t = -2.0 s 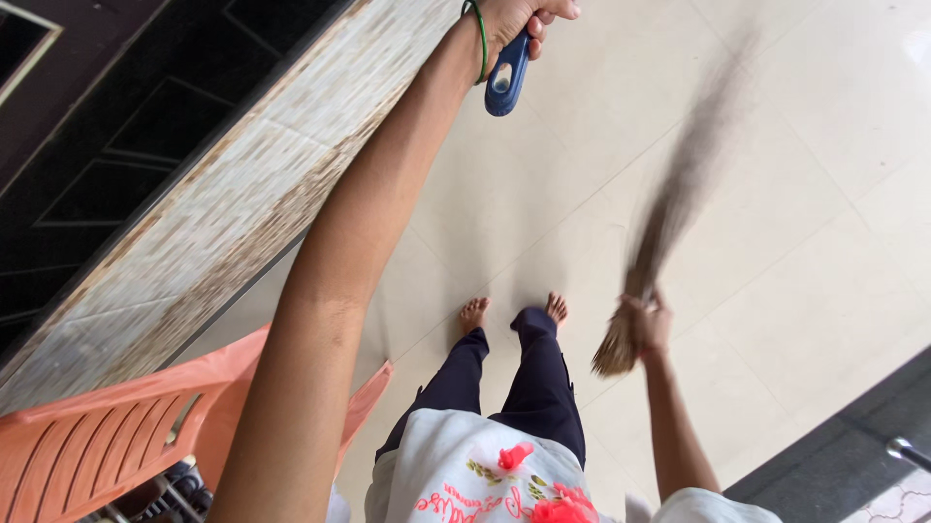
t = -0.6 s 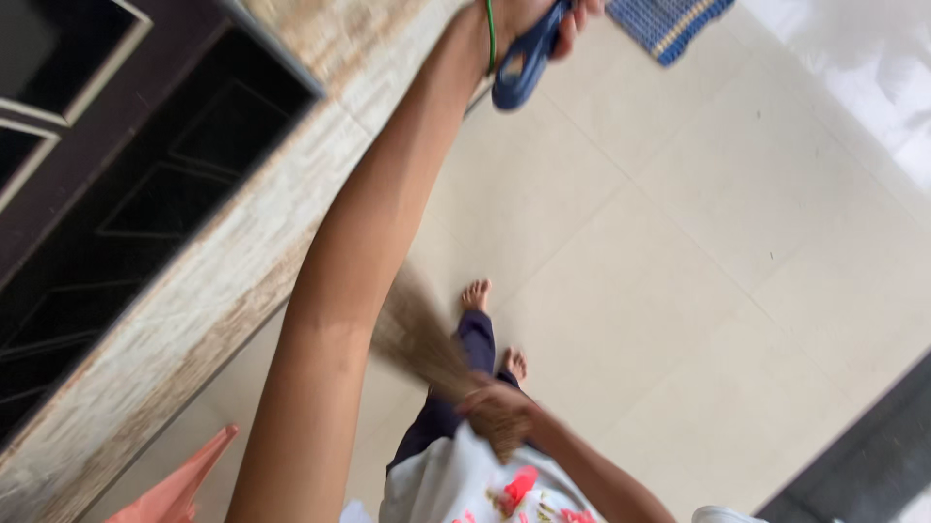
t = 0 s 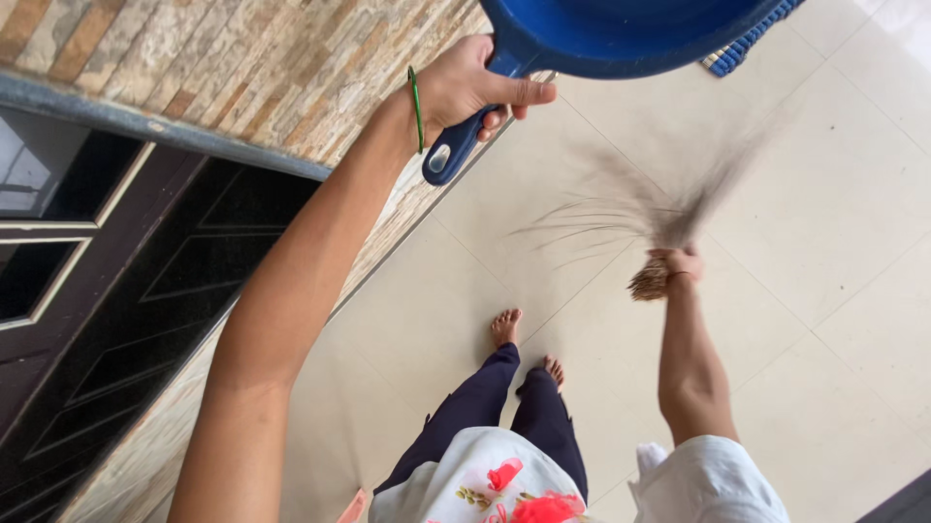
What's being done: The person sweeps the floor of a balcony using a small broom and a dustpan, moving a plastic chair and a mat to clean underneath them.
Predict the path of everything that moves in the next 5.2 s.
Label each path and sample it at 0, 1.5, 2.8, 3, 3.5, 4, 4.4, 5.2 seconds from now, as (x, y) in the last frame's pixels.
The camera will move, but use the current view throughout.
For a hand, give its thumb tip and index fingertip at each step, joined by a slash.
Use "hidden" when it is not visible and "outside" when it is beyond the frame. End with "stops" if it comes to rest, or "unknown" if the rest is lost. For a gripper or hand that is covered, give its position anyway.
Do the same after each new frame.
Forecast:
blue plastic dustpan: (618, 17) outside outside outside outside outside outside outside
brown stick broom: (689, 215) outside outside (831, 428) (881, 170) (821, 359) (752, 333) (645, 321)
left hand: (555, 93)/(530, 93) outside outside outside outside outside outside outside
right hand: (653, 246)/(677, 228) (899, 242)/(920, 238) (834, 387)/(879, 393) (732, 400)/(738, 425) (819, 135)/(803, 148) (750, 281)/(721, 317) (750, 255)/(720, 270) (685, 224)/(652, 240)

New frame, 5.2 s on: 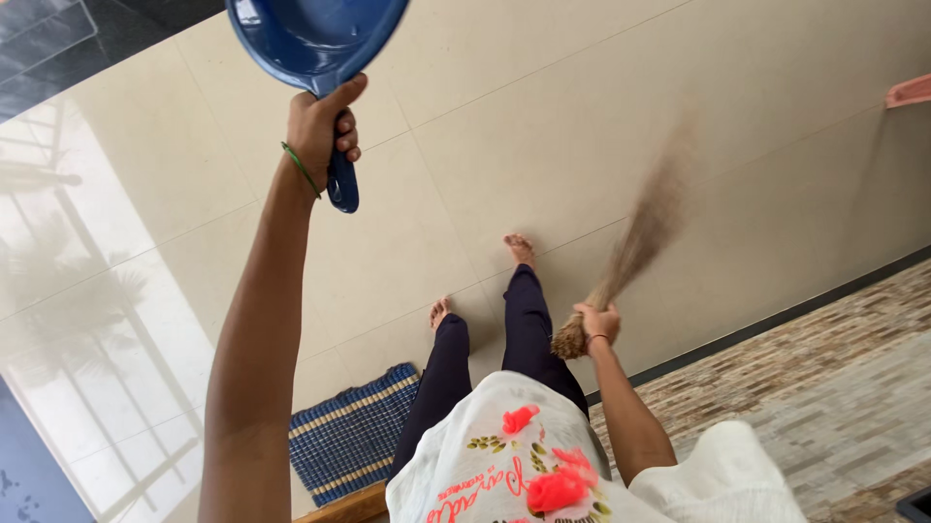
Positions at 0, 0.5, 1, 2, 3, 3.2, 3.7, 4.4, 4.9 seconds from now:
blue plastic dustpan: (317, 26) (217, 132) outside outside outside outside outside outside outside
brown stick broom: (643, 240) (376, 287) (553, 177) (383, 49) (294, 58) outside outside outside outside
left hand: (360, 80)/(352, 96) (260, 192)/(253, 208) (310, 35)/(303, 55) outside outside outside outside outside outside
right hand: (576, 307)/(597, 300) (399, 346)/(406, 319) (538, 268)/(569, 250) (441, 93)/(436, 78) (360, 105)/(353, 79) (464, 32)/(481, 4) outside outside outside

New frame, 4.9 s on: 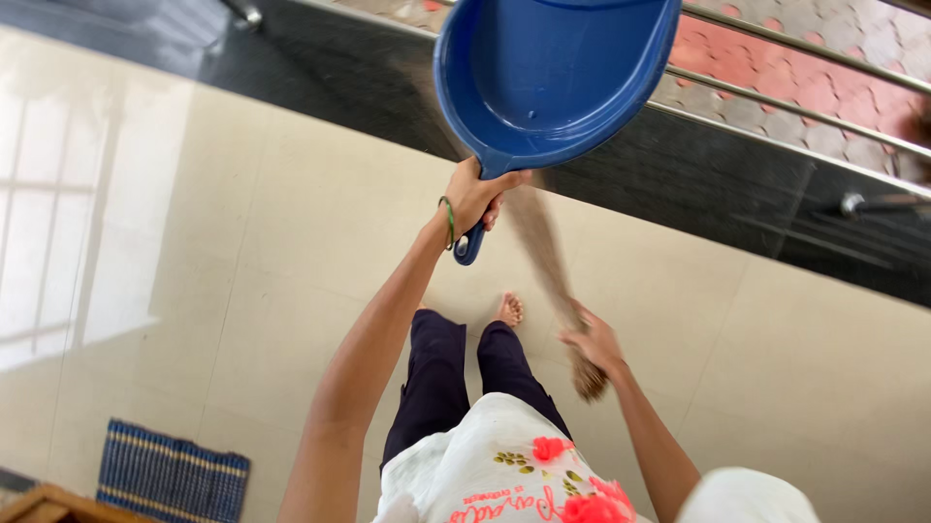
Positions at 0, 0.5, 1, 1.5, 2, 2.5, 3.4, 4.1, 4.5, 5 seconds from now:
blue plastic dustpan: (545, 73) (179, 92) (36, 101) outside outside outside outside outside outside outside
brown stick broom: (538, 247) (481, 206) (338, 172) (433, 130) (249, 123) (439, 138) (324, 138) (123, 96) (294, 211) (317, 195)
left hand: (521, 178)/(492, 193) (224, 178)/(216, 196) (95, 165)/(95, 184) (20, 119)/(26, 151) (0, 185)/(14, 200) outside/(5, 192) outside/(12, 252) outside (32, 300)/(61, 302) (2, 339)/(32, 341)
right hand: (563, 337)/(574, 303) (455, 246)/(458, 254) (383, 232)/(387, 198) (423, 148)/(421, 162) (280, 154)/(291, 151) (483, 199)/(502, 187) (382, 200)/(393, 195) (163, 104)/(173, 107) (332, 134)/(336, 143) (337, 142)/(329, 152)

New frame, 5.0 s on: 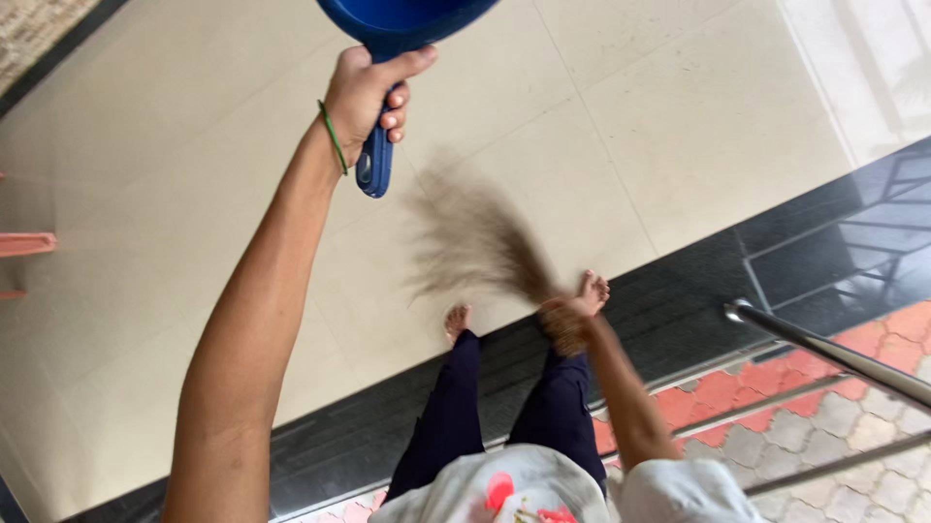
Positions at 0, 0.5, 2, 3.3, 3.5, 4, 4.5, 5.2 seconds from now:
blue plastic dustpan: (404, 12) outside outside outside outside outside outside outside
brown stick broom: (509, 259) (924, 252) (836, 214) outside outside (336, 220) (200, 26) outside
left hand: (432, 53)/(418, 69) outside outside/(476, 6) outside outside outside outside outside
right hand: (519, 322)/(531, 299) (818, 303)/(843, 291) (786, 273)/(802, 264) outside outside (393, 176)/(369, 189) (247, 10)/(264, 21) outside

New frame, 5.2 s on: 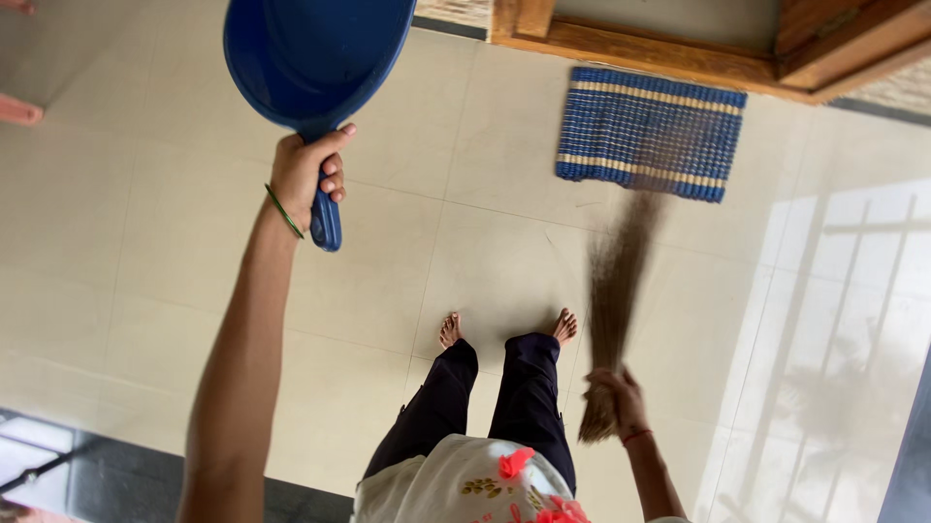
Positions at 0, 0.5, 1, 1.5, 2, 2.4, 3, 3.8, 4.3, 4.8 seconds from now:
blue plastic dustpan: (316, 46) (505, 53) (643, 43) (876, 171) (930, 331) outside outside outside outside (792, 134)
brown stick broom: (615, 291) (524, 284) (815, 326) outside outside outside outside outside outside outside
left hand: (350, 129)/(341, 145) (518, 154)/(504, 174) (635, 156)/(616, 169) (856, 279)/(846, 273) (845, 435)/(844, 424) (843, 475)/(826, 449) (903, 437)/(886, 409) (927, 382)/(900, 354) outside/(920, 368) (720, 280)/(709, 271)
right hand: (602, 371)/(597, 367) (547, 319)/(548, 326) (791, 383)/(780, 379) (765, 340)/(853, 326) (870, 465)/(877, 464) (798, 483)/(791, 477) (763, 447)/(769, 438) (800, 384)/(884, 384) (928, 477)/outside (844, 289)/(856, 286)

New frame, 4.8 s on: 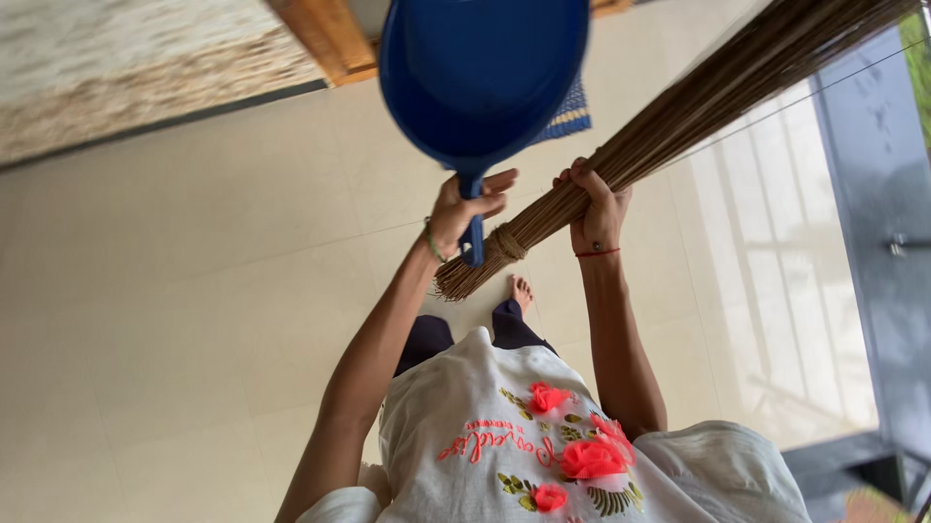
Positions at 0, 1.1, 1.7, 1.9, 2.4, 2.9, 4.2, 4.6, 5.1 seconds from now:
blue plastic dustpan: (483, 76) (186, 313) (210, 306) (230, 286) (322, 197) (413, 113) outside outside outside
brown stick broom: (684, 116) (131, 252) (178, 213) (261, 185) (494, 195) (576, 125) (553, 214) (434, 222) (654, 169)
blue woven mat with beige stripes: (567, 113) (567, 113) (567, 113) (567, 113) (567, 113) (499, 92) (493, 11) outside outside
left hand: (505, 201)/(494, 199) (234, 315)/(230, 314) (243, 303)/(247, 302) (261, 288)/(263, 289) (365, 210)/(368, 212) (453, 145)/(434, 147) (437, 14)/(422, 13) outside outside
right hand: (576, 168)/(584, 162) (241, 262)/(233, 247) (289, 226)/(285, 211) (336, 235)/(340, 224) (509, 262)/(514, 228) (593, 206)/(611, 173) (559, 277)/(560, 262) (458, 253)/(457, 244) (643, 196)/(642, 194)

